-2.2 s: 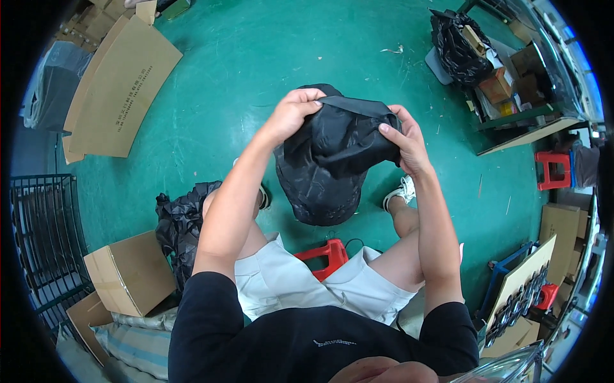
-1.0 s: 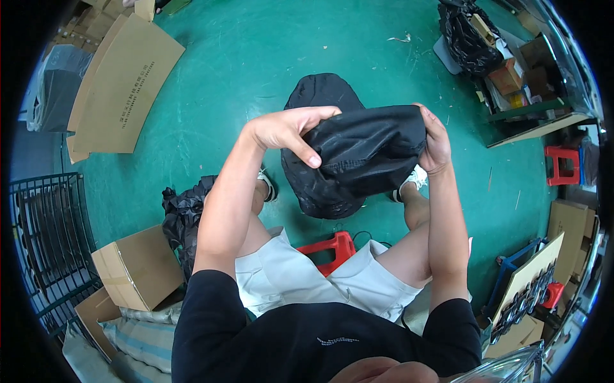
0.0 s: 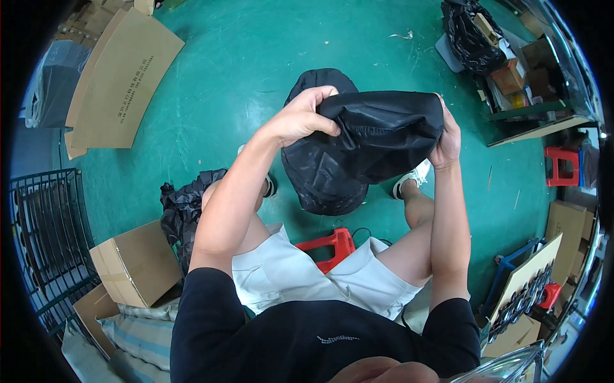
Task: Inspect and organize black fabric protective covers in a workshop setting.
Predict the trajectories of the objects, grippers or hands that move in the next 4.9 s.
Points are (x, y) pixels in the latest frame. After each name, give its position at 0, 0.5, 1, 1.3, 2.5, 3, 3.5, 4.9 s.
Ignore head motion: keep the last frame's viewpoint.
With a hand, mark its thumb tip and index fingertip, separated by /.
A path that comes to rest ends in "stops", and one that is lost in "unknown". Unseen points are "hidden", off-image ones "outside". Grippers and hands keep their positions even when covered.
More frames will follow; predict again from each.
black fabric cover: (384, 132) (382, 133) (356, 119) (355, 126) (376, 105) (372, 116) (377, 121) (377, 120)
left hand: (340, 133)/(344, 112) (350, 134)/(332, 114) (302, 103)/(336, 54) (300, 78)/(327, 52) (268, 84)/(313, 42) (309, 90)/(336, 62) (321, 93)/(332, 82) (323, 99)/(323, 99)
right hand: (441, 102)/(429, 96) (438, 101)/(427, 95) (427, 105)/(416, 103) (422, 140)/(401, 117) (455, 107)/(443, 86) (455, 126)/(432, 106) (454, 116)/(438, 106) (447, 98)/(424, 89)

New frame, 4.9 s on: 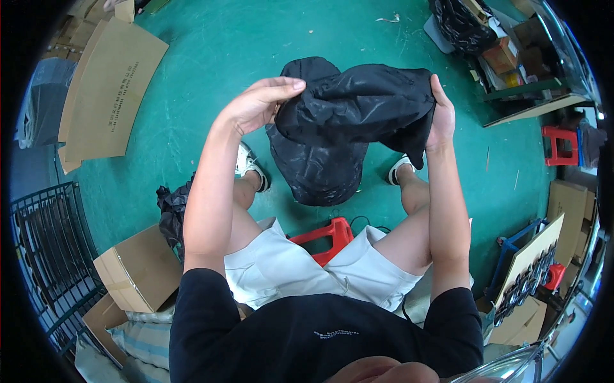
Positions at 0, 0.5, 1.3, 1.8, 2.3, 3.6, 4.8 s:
black fabric cover: (363, 105) (359, 85) (355, 85) (353, 85) (360, 78) (376, 91) (241, 50)
left hand: (304, 88)/(305, 89) (284, 59)/(309, 55) (288, 63)/(299, 51) (304, 62)/(333, 63) (304, 59)/(316, 53) (347, 86)/(345, 81) (182, 66)/(207, 37)
right hand: (436, 77)/(410, 70) (446, 81)/(418, 64) (440, 89)/(417, 72) (414, 80)/(391, 71) (444, 78)/(410, 67) (431, 76)/(420, 74) (343, 134)/(348, 115)

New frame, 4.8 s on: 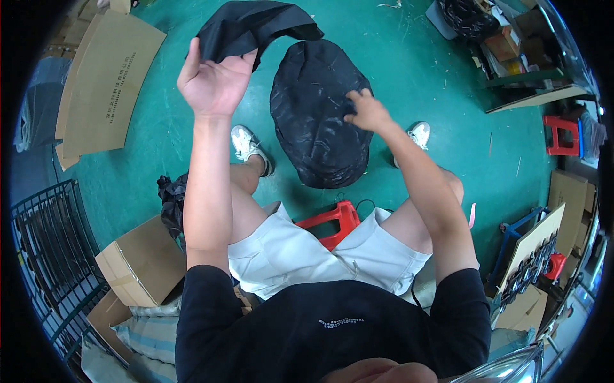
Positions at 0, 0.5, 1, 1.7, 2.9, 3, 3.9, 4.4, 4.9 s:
black fabric cover: (251, 25) (241, 64) (236, 57) (225, 83) (290, 118) (298, 119) outside (321, 77) (322, 88)
left hand: (188, 42)/(216, 12) (164, 53)/(182, 29) (168, 42)/(182, 32) (159, 52)/(178, 32) (223, 86)/(246, 88) (219, 84)/(241, 89) outside (318, 105)/(325, 117) (302, 114)/(306, 117)
right hand: (350, 116)/(353, 97) (334, 141)/(339, 142) (329, 141)/(337, 147) (515, 109)/(526, 86) (385, 98)/(365, 108) (403, 92)/(383, 100) outside (356, 95)/(355, 94) (345, 121)/(349, 119)

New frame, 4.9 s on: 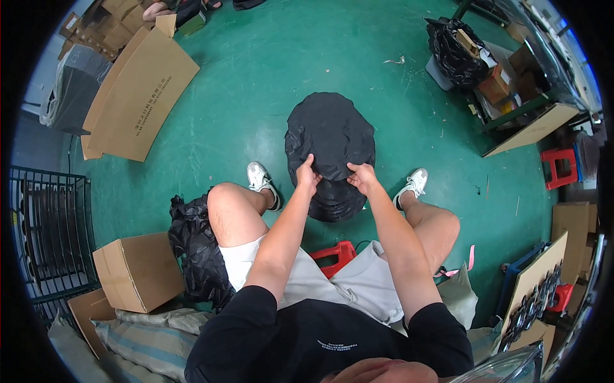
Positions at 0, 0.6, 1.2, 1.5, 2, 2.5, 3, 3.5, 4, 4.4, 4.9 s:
black fabric cover: (331, 134) (330, 144) (336, 144) (334, 140) (324, 134) (324, 136) (328, 138) (329, 143) (328, 120) (356, 53) (407, 195)
left hand: (312, 155)/(315, 159) (314, 165)/(309, 169) (344, 173)/(337, 180) (339, 162)/(337, 168) (302, 153)/(308, 150) (302, 159)/(309, 156) (303, 160)/(310, 158) (307, 167)/(303, 172) (340, 123)/(340, 125) (321, 50)/(325, 55) (339, 159)/(371, 154)
right hand: (348, 163)/(353, 163) (340, 179)/(346, 182) (372, 166)/(374, 169) (368, 164)/(372, 166) (339, 158)/(336, 162) (352, 142)/(353, 152) (354, 149)/(355, 155) (366, 161)/(363, 168) (351, 121)/(340, 123) (395, 42)/(377, 37) (480, 188)/(466, 175)

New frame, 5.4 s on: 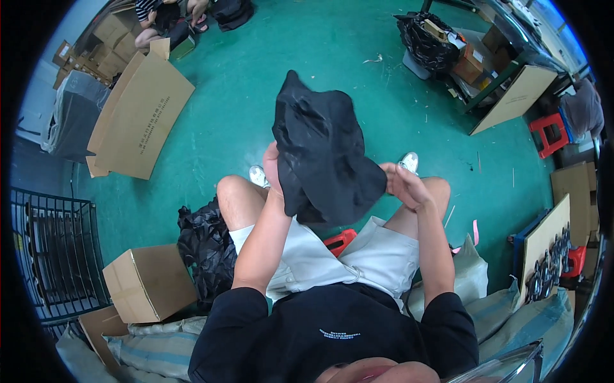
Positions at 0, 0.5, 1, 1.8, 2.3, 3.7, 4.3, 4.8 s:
black fabric cover: (324, 158) (336, 201) (347, 185) (342, 186) (346, 178) (347, 171) stops
left hand: (279, 141)/(302, 124) (281, 170)/(316, 151) (308, 194)/(320, 161) (311, 189)/(316, 165) (294, 168)/(309, 149) (297, 166)/(317, 139) (318, 153)/(317, 136) (323, 160)/(326, 144)
right hand: (397, 169)/(375, 169) (379, 174)/(355, 170) (393, 166)/(380, 165) (390, 188)/(383, 176) (420, 164)/(385, 141) (397, 149)/(389, 137) (393, 147)/(377, 146) (381, 152)/(368, 140)

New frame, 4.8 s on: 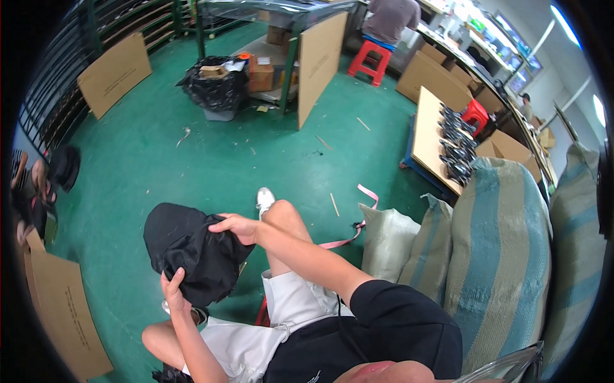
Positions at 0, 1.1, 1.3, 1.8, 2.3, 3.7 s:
black fabric cover: (203, 260) (191, 238) (185, 232) (191, 208) (298, 160) (393, 143)
left hand: (181, 270)/(176, 255) (143, 242)/(148, 231) (141, 240)/(146, 231) (155, 228)/(158, 217) (155, 228)/(160, 216) (147, 239)/(153, 225)
right hand: (211, 229)/(198, 227) (209, 193)/(197, 199) (200, 198)/(190, 194) (210, 173)/(202, 174) (348, 142)/(332, 129) (431, 108)/(445, 104)

